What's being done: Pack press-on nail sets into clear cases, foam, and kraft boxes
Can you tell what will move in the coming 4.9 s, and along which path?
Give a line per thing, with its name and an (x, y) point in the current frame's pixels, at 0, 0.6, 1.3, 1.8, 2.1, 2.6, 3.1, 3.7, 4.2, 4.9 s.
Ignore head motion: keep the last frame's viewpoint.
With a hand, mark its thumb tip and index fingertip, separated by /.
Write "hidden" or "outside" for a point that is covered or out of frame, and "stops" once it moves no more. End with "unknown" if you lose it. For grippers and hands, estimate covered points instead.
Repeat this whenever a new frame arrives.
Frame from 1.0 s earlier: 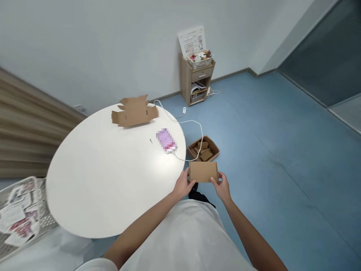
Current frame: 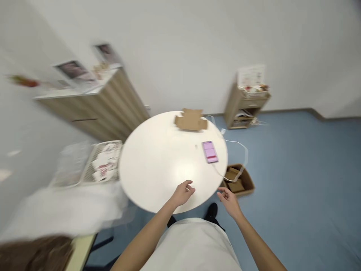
card of pink press-on nails: (103, 170) (103, 170) (103, 170) (103, 172) (100, 172) (100, 174) (148, 175) (168, 178) stops
left hand: (194, 189)/(193, 183) (108, 209)/(112, 202) (89, 186)/(89, 183) (100, 176)/(101, 171) unknown
right hand: (217, 193)/(217, 190) (124, 206)/(123, 203) (105, 178)/(104, 175) (107, 174)/(107, 169) (103, 171)/(103, 167) (102, 174)/(106, 170) (150, 181)/(153, 176) (173, 173)/(175, 169) (173, 178)/(175, 175) (174, 182)/(176, 172)

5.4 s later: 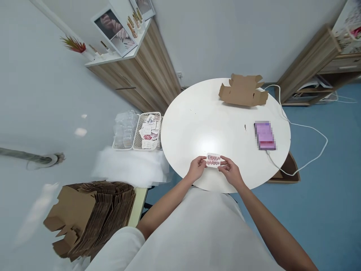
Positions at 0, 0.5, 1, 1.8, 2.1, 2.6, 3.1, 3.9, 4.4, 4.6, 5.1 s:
card of pink press-on nails: (213, 160) (183, 149) (174, 142) stops
left hand: (207, 162)/(207, 159) (181, 154)/(179, 147) (171, 148)/(170, 141) (170, 152)/(170, 145) (168, 151)/(169, 145) (169, 152)/(169, 145) (170, 153)/(170, 145) (161, 169)/(162, 163) (132, 163)/(134, 157) (115, 152)/(116, 148) (121, 144)/(116, 137)
right hand: (219, 168)/(220, 157) (187, 152)/(188, 144) (176, 147)/(178, 139) (175, 152)/(179, 144) (174, 152)/(178, 145) (175, 152)/(179, 145) (175, 154)/(178, 144) (180, 156)/(181, 152) (148, 156)/(148, 154) (134, 149)/(133, 145) (121, 144)/(121, 138)

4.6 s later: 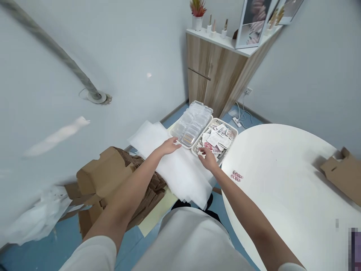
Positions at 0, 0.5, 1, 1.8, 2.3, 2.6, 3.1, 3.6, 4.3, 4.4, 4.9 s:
clear hinged plastic case: hidden (182, 131) (179, 134) (247, 206) outside outside (313, 265) (325, 265) outside outside outside
left hand: (182, 146)/(179, 139) (180, 134)/(178, 123) (175, 131)/(175, 126) (242, 204)/(237, 192) outside outside/(313, 269) (308, 259)/(298, 246) outside/(320, 242) outside/(332, 251) outside/(331, 253) outside/(323, 248)
right hand: (200, 156)/(199, 150) (183, 136)/(185, 130) (180, 135)/(182, 132) (264, 219)/(265, 204) outside outside outside outside outside outside outside

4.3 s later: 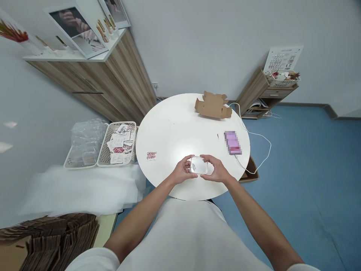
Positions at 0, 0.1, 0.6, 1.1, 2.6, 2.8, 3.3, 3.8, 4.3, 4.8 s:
card of pink press-on nails: (151, 156) (151, 156) (151, 156) (151, 156) (151, 156) (151, 156) (151, 156) (152, 156) (152, 157) (175, 169)
left hand: (197, 177)/(195, 156) (197, 179)/(195, 158) (192, 171)/(192, 159) (188, 180)/(190, 172) (190, 175)/(188, 166) (191, 175)/(188, 167) (178, 176)/(178, 166) (148, 162)/(148, 150) (148, 162)/(150, 151) (170, 175)/(172, 161)
right hand: (203, 177)/(202, 161) (204, 177)/(203, 163) (203, 173)/(202, 161) (203, 154)/(200, 161) (200, 173)/(200, 168) (199, 174)/(199, 168) (199, 173)/(202, 166) (157, 162)/(159, 152) (157, 161)/(158, 152) (179, 175)/(179, 162)

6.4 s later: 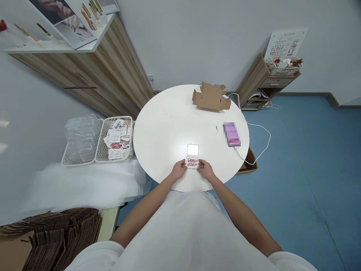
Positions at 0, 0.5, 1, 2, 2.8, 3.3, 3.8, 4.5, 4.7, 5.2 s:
card of pink press-on nails: (192, 163) (190, 163) (193, 165) (182, 163) (146, 145) (145, 141) stops
clear hinged plastic case: (192, 161) (190, 162) (193, 164) (182, 162) (146, 145) (145, 141) stops
left hand: (187, 167)/(187, 162) (185, 165)/(185, 160) (186, 168)/(185, 161) (177, 167)/(174, 162) (140, 148)/(141, 145) (140, 146)/(139, 142) (141, 147)/(139, 142) (131, 170)/(131, 164) (125, 179)/(125, 173) (108, 190)/(108, 186)
right hand: (199, 169)/(198, 160) (199, 166)/(198, 159) (200, 155)/(197, 152) (188, 165)/(189, 161) (148, 149)/(152, 144) (147, 146)/(152, 140) (147, 145)/(152, 140) (149, 156)/(152, 149) (145, 162)/(146, 156) (113, 179)/(108, 171)

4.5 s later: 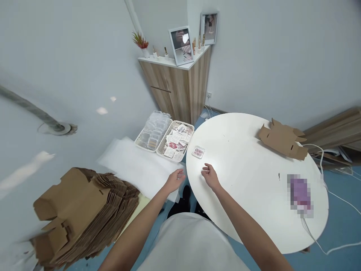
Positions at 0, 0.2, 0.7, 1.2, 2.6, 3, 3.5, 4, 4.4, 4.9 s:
white foam sheet: (141, 167) (141, 167) (141, 167) (138, 170) (220, 181) (238, 175) (236, 180) (240, 182) stops
left hand: (185, 177)/(184, 171) (178, 182)/(177, 176) (158, 183)/(157, 178) (148, 175)/(153, 175) (218, 181)/(212, 166) (226, 193)/(225, 178) (224, 189)/(226, 180) (226, 202)/(228, 190) (217, 187)/(217, 174) (193, 155)/(192, 150)
right hand: (203, 172)/(205, 164) (198, 176)/(198, 169) (164, 175)/(162, 166) (150, 179)/(151, 175) (251, 200)/(248, 192) (255, 211)/(253, 200) (249, 208)/(249, 196) (248, 211)/(250, 199) (237, 200)/(241, 189) (202, 165)/(205, 155)

